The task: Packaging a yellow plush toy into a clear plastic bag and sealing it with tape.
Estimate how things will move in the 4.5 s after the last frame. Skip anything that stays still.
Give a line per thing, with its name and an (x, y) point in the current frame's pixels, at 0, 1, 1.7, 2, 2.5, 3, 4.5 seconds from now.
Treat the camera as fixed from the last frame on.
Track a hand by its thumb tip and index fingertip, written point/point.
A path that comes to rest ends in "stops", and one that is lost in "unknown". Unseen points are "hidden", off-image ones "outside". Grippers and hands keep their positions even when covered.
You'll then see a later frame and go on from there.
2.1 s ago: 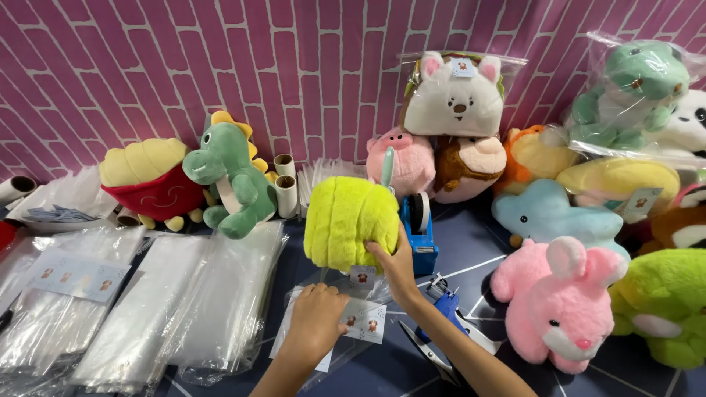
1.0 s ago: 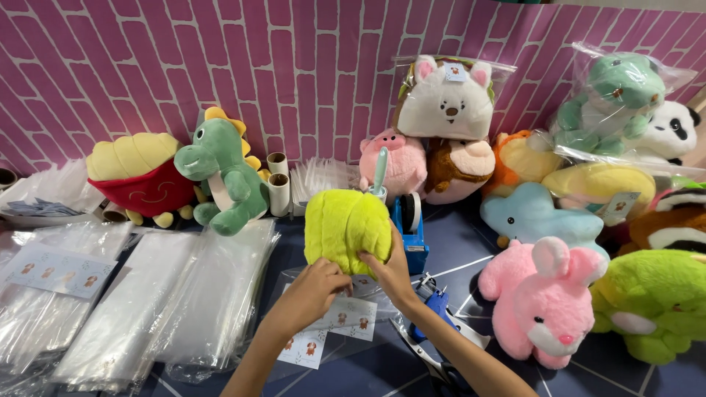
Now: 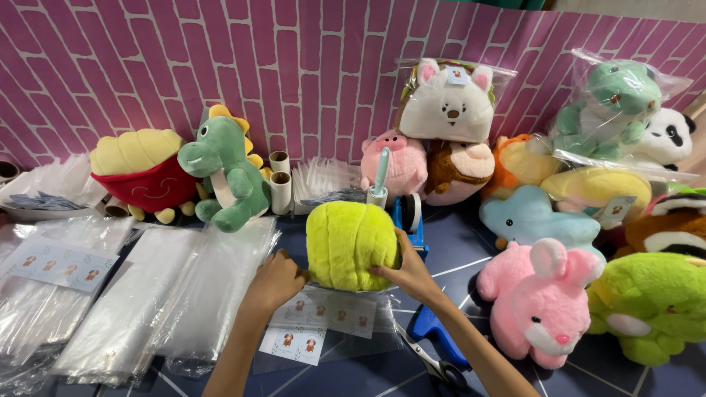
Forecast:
yellow-green ribbed plush toy: (352, 246) (348, 264) (347, 252) (344, 250) (337, 243) (329, 238) (341, 261)
left hand: (304, 278)/(294, 289) (306, 269)/(304, 275) (343, 274)/(315, 224) (340, 271)/(311, 227) (334, 259)/(302, 220) (325, 255)/(290, 219) (304, 277)/(301, 253)
right hand: (368, 270)/(385, 225) (362, 267)/(371, 215) (394, 242)/(389, 236) (387, 282)/(389, 269) (386, 271)/(383, 271) (381, 266)/(382, 269) (388, 216)/(372, 229)

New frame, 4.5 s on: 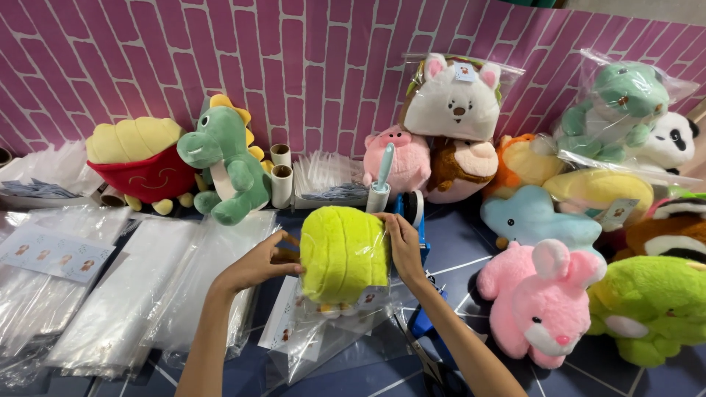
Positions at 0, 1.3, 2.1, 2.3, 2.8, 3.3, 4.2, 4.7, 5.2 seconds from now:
yellow-green ribbed plush toy: (343, 257) (340, 288) (335, 298) (337, 297) (339, 298) (346, 319) (348, 311) stops
clear plastic bag: (336, 309) (338, 298) (341, 305) (340, 302) (339, 301) (344, 305) (347, 298) stops
left hand: (306, 272)/(303, 248) (283, 225)/(283, 226) (281, 227)/(287, 233) (298, 222)/(274, 211) (316, 245)/(309, 269) (312, 233)/(310, 248) (299, 247)/(323, 262) (288, 279)/(312, 274) (311, 277)/(318, 265)
right hand: (392, 212)/(375, 225) (379, 203)/(370, 219) (351, 247)/(349, 239) (359, 246)/(356, 239) (362, 248)/(358, 255) (367, 239)/(363, 240) (386, 252)/(374, 256) (400, 280)/(385, 272) (383, 276)/(372, 272)

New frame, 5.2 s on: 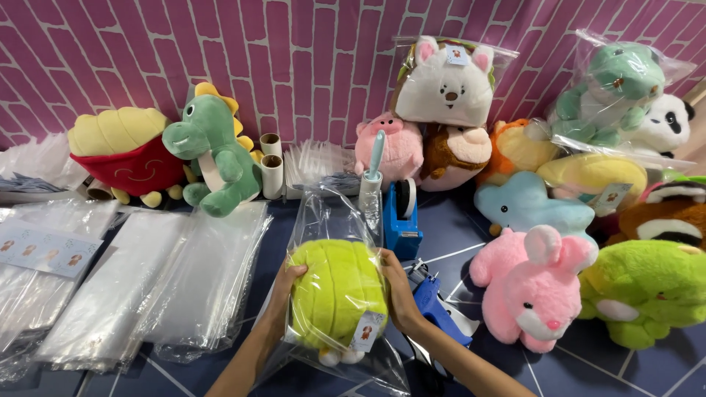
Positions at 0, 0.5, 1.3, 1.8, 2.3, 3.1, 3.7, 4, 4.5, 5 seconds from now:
yellow-green ribbed plush toy: (338, 297) (343, 306) (337, 281) (334, 274) (334, 267) (333, 280) (330, 286) (329, 289) (329, 296) (328, 302)
clear plastic bag: (339, 287) (341, 287) (336, 262) (333, 255) (328, 240) (327, 254) (327, 258) (328, 262) (326, 271) (330, 272)
left hand: (304, 265)/(311, 254) (315, 270)/(328, 245) (299, 236)/(304, 234) (270, 218)/(290, 218) (261, 219)/(251, 213) (251, 227)/(224, 189) (240, 233)/(233, 190) (240, 236)/(222, 183) (232, 222)/(233, 189) (243, 215)/(241, 189)
right hand: (376, 264)/(366, 259) (363, 254)/(352, 252) (376, 230)/(373, 238) (388, 219)/(384, 228) (397, 214)/(396, 211) (401, 215)/(395, 221) (399, 218)/(397, 223) (408, 219)/(409, 226) (420, 214)/(396, 214) (421, 214)/(409, 225)

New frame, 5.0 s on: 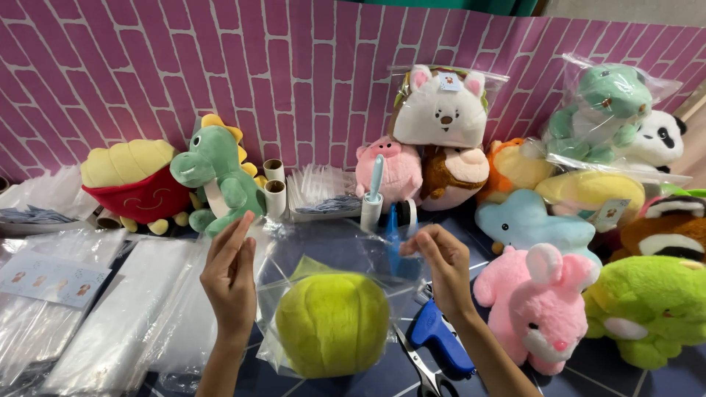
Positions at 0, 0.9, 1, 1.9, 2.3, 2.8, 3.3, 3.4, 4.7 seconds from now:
yellow-green ribbed plush toy: (332, 325) (324, 290) (324, 289) (323, 271) (318, 276) (303, 281) (326, 292) stops
clear plastic bag: (333, 296) (324, 272) (324, 270) (317, 255) (307, 262) (309, 265) (327, 271) (327, 271) (332, 276)
left hand: (249, 241)/(247, 217) (227, 208)/(201, 187) (223, 206)/(202, 188) (384, 319)/(333, 254) (299, 247)/(302, 226) (273, 224)/(303, 214) (258, 224)/(279, 211) (256, 224)/(277, 205) (263, 222)/(259, 220)
right hand: (420, 236)/(410, 247) (392, 256)/(380, 200) (392, 231)/(370, 243) (371, 266)/(341, 253) (399, 240)/(340, 243) (378, 225)/(387, 195) (391, 226)/(384, 215) (394, 226)/(387, 214) (415, 218)/(403, 213)

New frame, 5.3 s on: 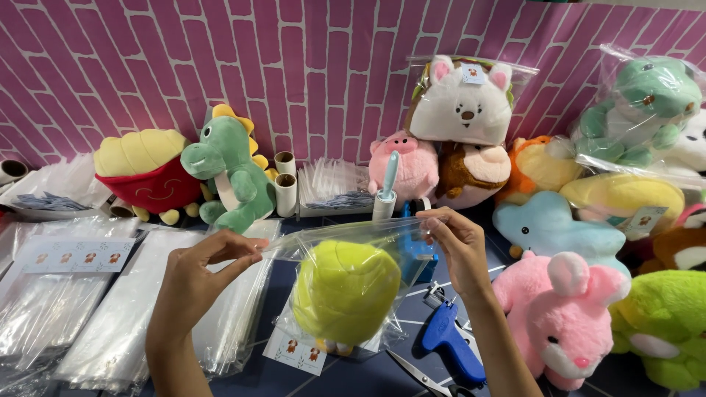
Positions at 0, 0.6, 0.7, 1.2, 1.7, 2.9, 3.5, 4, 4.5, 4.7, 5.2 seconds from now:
yellow-green ribbed plush toy: (345, 292) (348, 294) (347, 296) (341, 300) (347, 299) (352, 266) (364, 282) (352, 282) stops
clear plastic bag: (343, 280) (346, 280) (345, 282) (338, 282) (345, 284) (347, 256) (355, 261) (352, 261) (350, 249) stops
left hand: (261, 261)/(257, 257) (245, 230)/(251, 217) (243, 224)/(251, 215) (234, 226)/(219, 193) (224, 216)/(233, 193) (215, 249)/(204, 175) (343, 283)/(336, 231) (330, 255)/(329, 234) (336, 244)/(327, 216) (327, 243)/(323, 222) (261, 227)/(279, 220)
right hand: (428, 220)/(417, 215) (431, 218)/(420, 212) (431, 218)/(420, 212) (432, 221)/(420, 214) (434, 221)/(422, 214) (430, 205)/(421, 204) (445, 211)/(430, 197) (394, 240)/(387, 230) (399, 217)/(388, 224) (395, 220)/(386, 224) (402, 224)/(393, 232)

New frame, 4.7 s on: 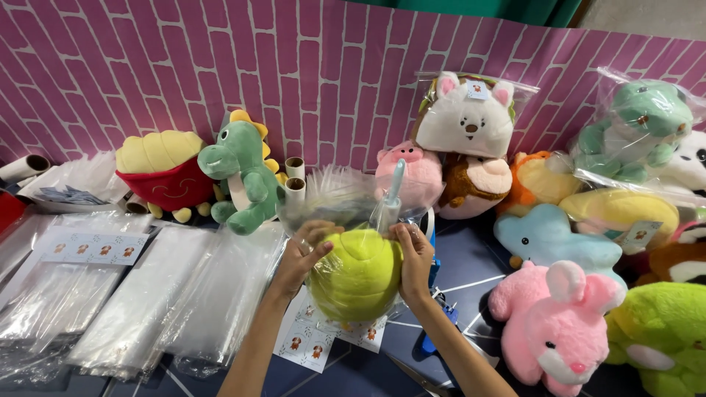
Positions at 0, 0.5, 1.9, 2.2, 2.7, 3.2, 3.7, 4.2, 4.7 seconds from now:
yellow-green ribbed plush toy: (354, 276) (355, 277) (347, 272) (343, 271) (334, 274) (333, 274) (330, 272) stops
clear plastic bag: (354, 251) (355, 256) (346, 254) (343, 259) (337, 261) (335, 266) (331, 270) stops
left hand: (336, 243)/(332, 223) (273, 225)/(290, 220) (278, 230)/(280, 236) (271, 226)/(268, 234) (269, 227)/(268, 227) (263, 228)/(261, 225) (252, 229)/(263, 229) (264, 234)/(267, 222) (257, 240)/(258, 226)
right hand: (400, 225)/(391, 228) (406, 229)/(398, 236) (402, 230)/(400, 230) (405, 229)/(405, 228) (414, 222)/(414, 213) (415, 217)/(413, 216) (413, 223)/(409, 222) (402, 232)/(400, 224) (397, 246)/(391, 225)

